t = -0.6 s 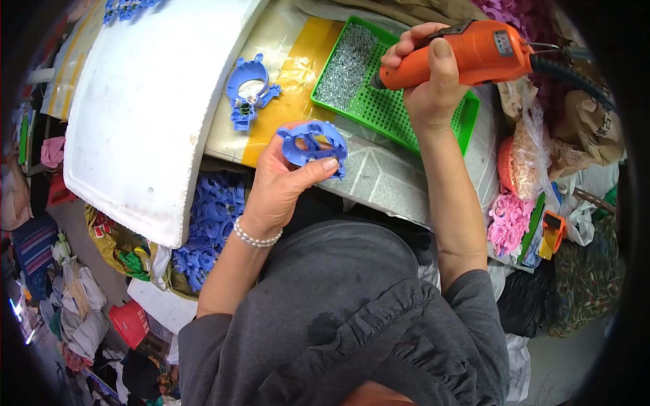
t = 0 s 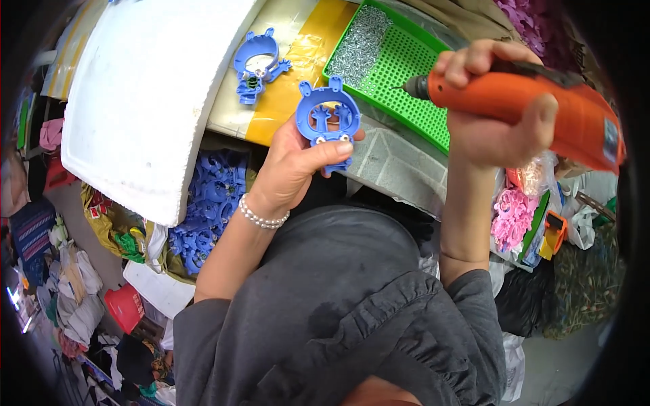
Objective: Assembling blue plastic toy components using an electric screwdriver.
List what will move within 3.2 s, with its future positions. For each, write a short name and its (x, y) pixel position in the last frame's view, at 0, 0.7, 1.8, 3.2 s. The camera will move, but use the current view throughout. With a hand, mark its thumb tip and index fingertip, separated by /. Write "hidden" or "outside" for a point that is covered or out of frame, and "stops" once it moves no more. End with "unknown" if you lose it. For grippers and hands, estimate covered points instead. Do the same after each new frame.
orange electric screwdriver: (518, 107) (493, 172) (497, 172) (484, 171)
blue plastic toy shell: (328, 122) (341, 122) (340, 122) (351, 122)
left hand: (349, 144)/(346, 118) (358, 150)/(348, 124) (359, 150)/(346, 121) (364, 152)/(352, 127)
right hand: (562, 131)/(507, 47) (529, 194)/(460, 94) (523, 193)/(470, 95) (538, 218)/(473, 103)

